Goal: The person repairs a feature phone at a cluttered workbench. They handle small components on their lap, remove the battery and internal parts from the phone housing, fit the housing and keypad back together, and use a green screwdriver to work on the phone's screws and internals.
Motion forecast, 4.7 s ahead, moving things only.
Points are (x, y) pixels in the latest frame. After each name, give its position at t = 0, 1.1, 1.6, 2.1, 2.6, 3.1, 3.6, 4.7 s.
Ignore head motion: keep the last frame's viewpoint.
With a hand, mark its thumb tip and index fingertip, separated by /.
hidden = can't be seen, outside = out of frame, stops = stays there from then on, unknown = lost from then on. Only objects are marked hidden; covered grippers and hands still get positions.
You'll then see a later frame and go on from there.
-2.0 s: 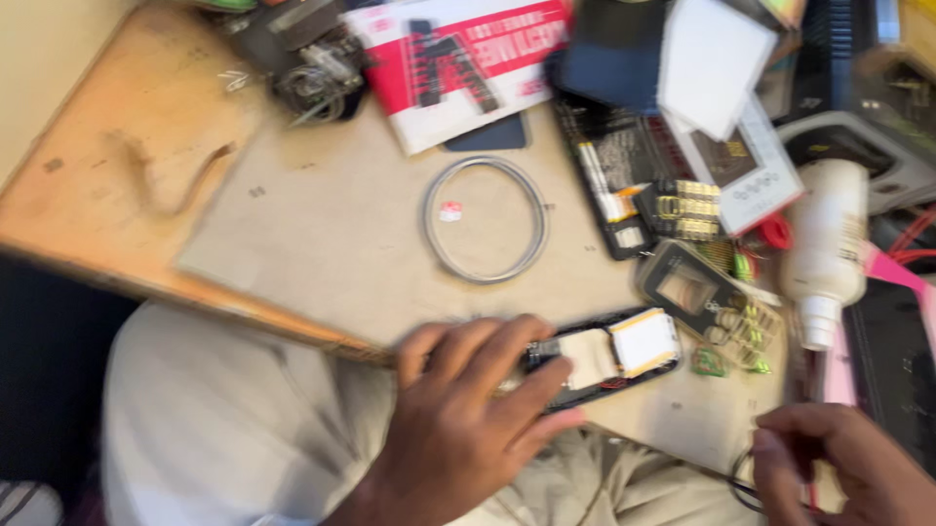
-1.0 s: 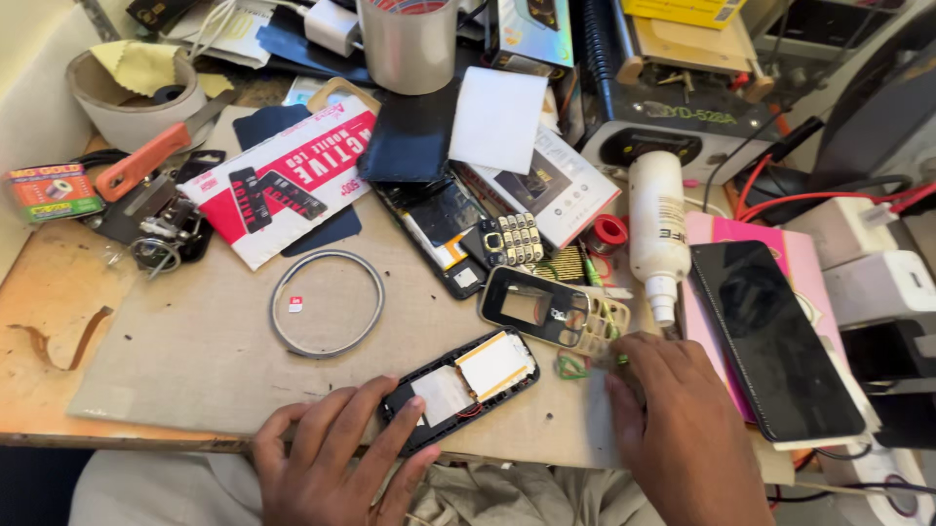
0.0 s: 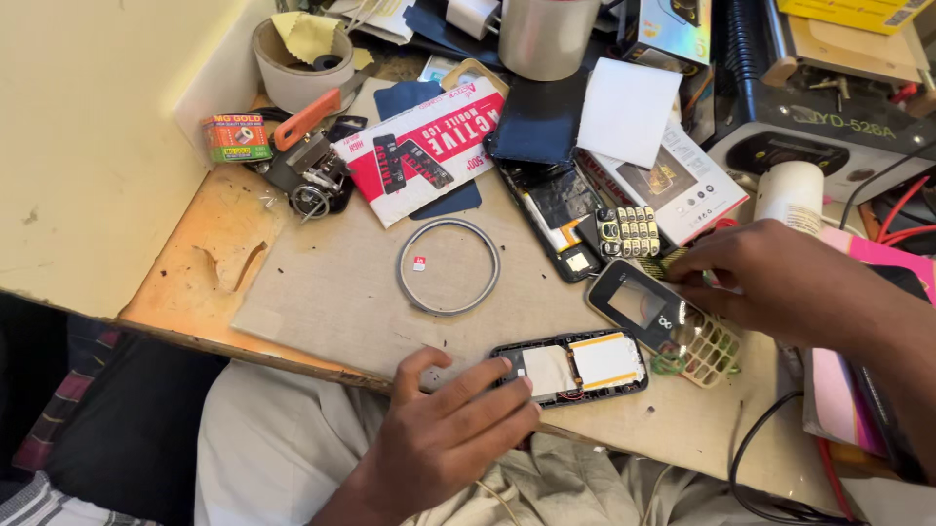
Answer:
black feature phone body: (567, 370) (566, 343) (561, 345) (561, 347) (557, 349) (556, 346) (554, 346) (578, 358)
metal tweezers: hidden (612, 418) (607, 415) (586, 403) (582, 397) (597, 405) (569, 393) (591, 487)
small phone LCD screen: (605, 361) (607, 336) (603, 338) (602, 338) (601, 339) (599, 337) (597, 338) (604, 347)
left hand: (519, 426)/(527, 412) (529, 402)/(521, 399) (523, 407)/(516, 399) (528, 410)/(513, 400) (525, 410)/(513, 401) (525, 411)/(512, 398) (523, 411)/(510, 398) (524, 391)/(516, 382)
right hand: (681, 303)/(676, 277) (627, 439)/(626, 405) (610, 436)/(609, 400) (600, 424)/(594, 387) (609, 417)/(594, 379) (606, 421)/(602, 381) (595, 406)/(581, 375) (591, 503)/(589, 436)

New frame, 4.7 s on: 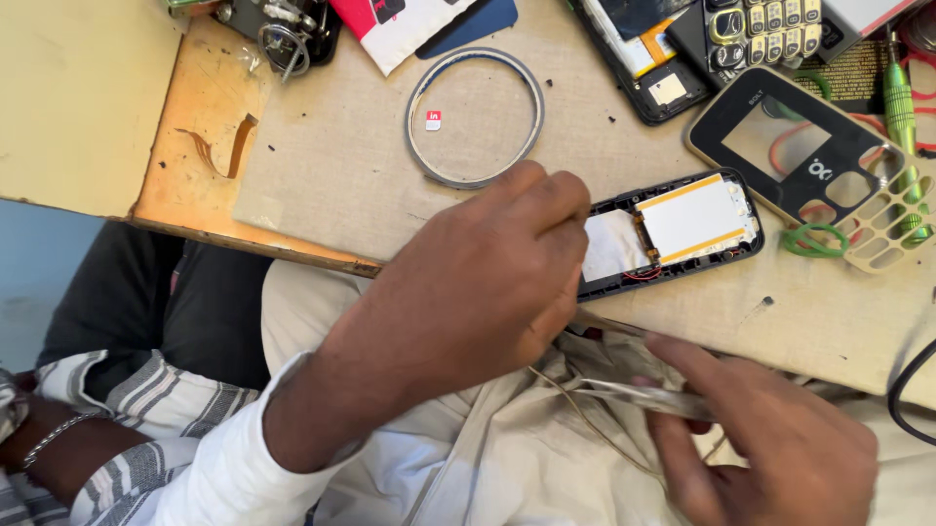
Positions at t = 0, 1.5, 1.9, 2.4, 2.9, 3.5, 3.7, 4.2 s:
black feature phone body: (646, 235) (666, 226) (613, 236) (635, 233) (644, 225) (637, 224) (630, 223) (618, 224)
metal tweezers: (658, 399) (609, 323) (743, 357) outside stops
small phone LCD screen: (692, 218) (699, 227) (699, 227) (699, 227) (713, 226) (708, 213) (668, 212) (593, 216)
left hand: (565, 283)/(554, 270) (492, 227)/(475, 173) (556, 297)/(549, 252) (557, 291)/(557, 262) (577, 290)/(575, 209) (585, 286)/(573, 215) (581, 292)/(568, 213) (574, 277)/(559, 177)
right hand: (660, 410)/(663, 336) (619, 351)/(615, 213) (717, 369)/(738, 238) (934, 193)/outside (735, 276)/(720, 167) (738, 255)/(714, 141) (695, 264)/(686, 130) (599, 265)/(580, 136)

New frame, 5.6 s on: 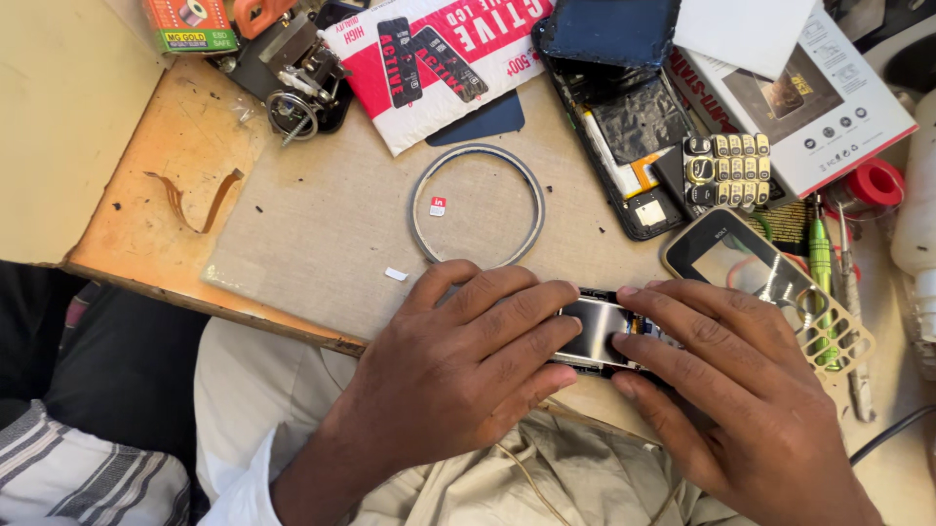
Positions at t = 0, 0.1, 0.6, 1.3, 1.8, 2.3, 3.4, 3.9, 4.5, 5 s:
left hand: (571, 379)/(567, 324) (570, 377)/(570, 328) (568, 378)/(561, 342) (571, 379)/(563, 337) (569, 380)/(560, 346) (573, 378)/(564, 341) (543, 376)/(551, 351) (544, 364)/(555, 336) (571, 362)/(554, 314) (571, 366)/(552, 308)
right hand: (621, 377)/(628, 330) (624, 373)/(630, 334) (625, 407)/(621, 342) (627, 388)/(621, 347) (635, 401)/(644, 342) (638, 403)/(645, 355) (630, 391)/(636, 327) (613, 409)/(611, 343) (627, 379)/(619, 339) (623, 368)/(619, 337)

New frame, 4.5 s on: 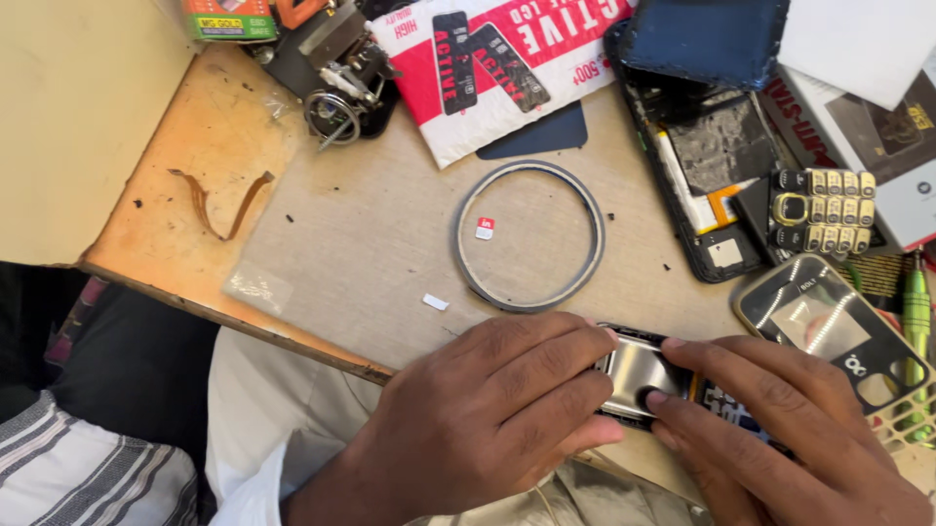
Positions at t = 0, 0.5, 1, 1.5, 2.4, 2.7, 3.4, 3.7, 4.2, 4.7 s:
black feature phone body: (680, 392) (672, 382) (683, 388) (676, 378) (682, 440) (699, 435) (699, 474) (709, 492) (718, 480) (637, 458)
gold and black phone front housing: (841, 352) (841, 352) (841, 352) (841, 352) (841, 352) (841, 352) (837, 376) outside outside outside
gold phone keypad: (822, 210) (822, 210) (822, 210) (822, 210) (822, 210) (822, 210) (822, 210) (822, 210) (822, 210) (776, 246)
small phone LCD screen: (643, 378) (642, 377) (648, 380) (619, 366) (635, 395) stops
left hand: (616, 435)/(603, 382) (614, 436)/(598, 371) (601, 433)/(603, 387) (610, 429)/(601, 375) (598, 452)/(601, 402) (598, 446)/(609, 403) (624, 486)/(610, 413) (625, 488)/(621, 419) (604, 497)/(603, 427) (761, 289)/(761, 222)
right hand: (668, 440)/(663, 396) (664, 427)/(663, 393) (663, 417)/(677, 374) (622, 445)/(627, 385) (793, 487)/(879, 409) (820, 456)/(864, 393) (845, 437)/(895, 357) outside outside outside

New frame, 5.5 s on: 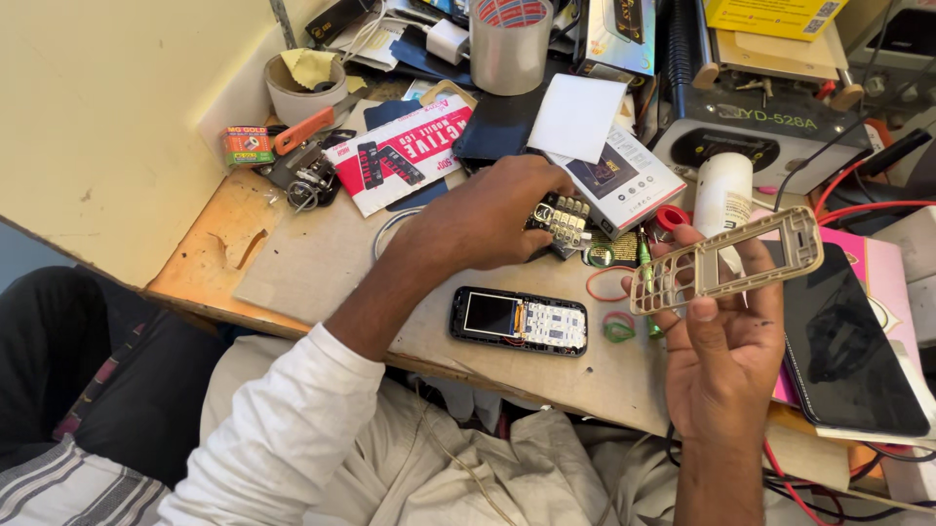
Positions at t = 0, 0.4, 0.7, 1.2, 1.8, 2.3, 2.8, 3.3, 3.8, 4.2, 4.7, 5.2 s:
gold and black phone front housing: (727, 262) (644, 282) (576, 294) (568, 289) (564, 301) (559, 307) (546, 297) (536, 319) (513, 310) (525, 264) (520, 277) (522, 296)
gold phone keypad: (560, 219) (610, 279) (604, 309) (605, 317) (605, 320) (602, 323) (590, 308) (580, 340) (558, 330) (569, 275) (562, 291) (563, 306)
left hand: (551, 245)/(566, 197) (598, 321)/(630, 244) (585, 348)/(603, 273) (585, 325)/(602, 287) (560, 317)/(584, 299) (552, 313)/(586, 299) (546, 321)/(564, 297) (518, 342)/(531, 318) (496, 332)/(511, 303) (498, 274)/(527, 264) (490, 272)/(514, 254) (486, 310)/(515, 258)
right hand: (703, 298)/(741, 231) (609, 315)/(676, 247) (583, 332)/(625, 268) (580, 336)/(619, 273) (561, 346)/(617, 270) (565, 352)/(604, 269) (615, 329)/(635, 270) (624, 352)/(610, 318) (617, 326)/(604, 274) (596, 292)/(604, 246) (543, 332)/(541, 273) (600, 307)/(603, 253)

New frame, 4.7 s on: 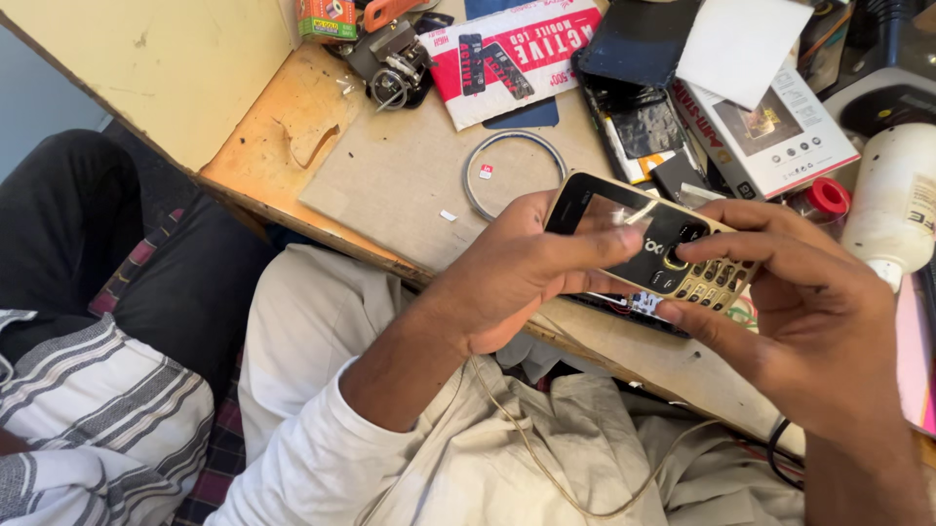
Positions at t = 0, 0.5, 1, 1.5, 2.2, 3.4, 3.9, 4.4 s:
black feature phone body: (626, 304) (626, 304) (626, 304) (626, 304) (626, 304) (610, 298) (621, 285) (627, 263)
gold and black phone front housing: (651, 244) (652, 268) (640, 268) (653, 286) (513, 342) (622, 279) (633, 279) (632, 273)
gold phone keypad: (702, 270) (705, 290) (692, 289) (692, 308) (555, 361) (669, 291) (679, 289) (674, 282)
left hand: (622, 233)/(641, 214) (626, 282)/(664, 223) (622, 251)/(656, 225) (627, 304)/(683, 258) (518, 378)/(516, 275) (580, 313)/(587, 219) (583, 316)/(597, 230) (578, 308)/(594, 228)
right hand: (664, 312)/(684, 245) (742, 297)/(762, 233) (706, 316)/(714, 252) (722, 323)/(741, 277) (566, 423)/(593, 384) (686, 271)/(671, 253) (691, 270)/(676, 247) (656, 321)/(672, 256)

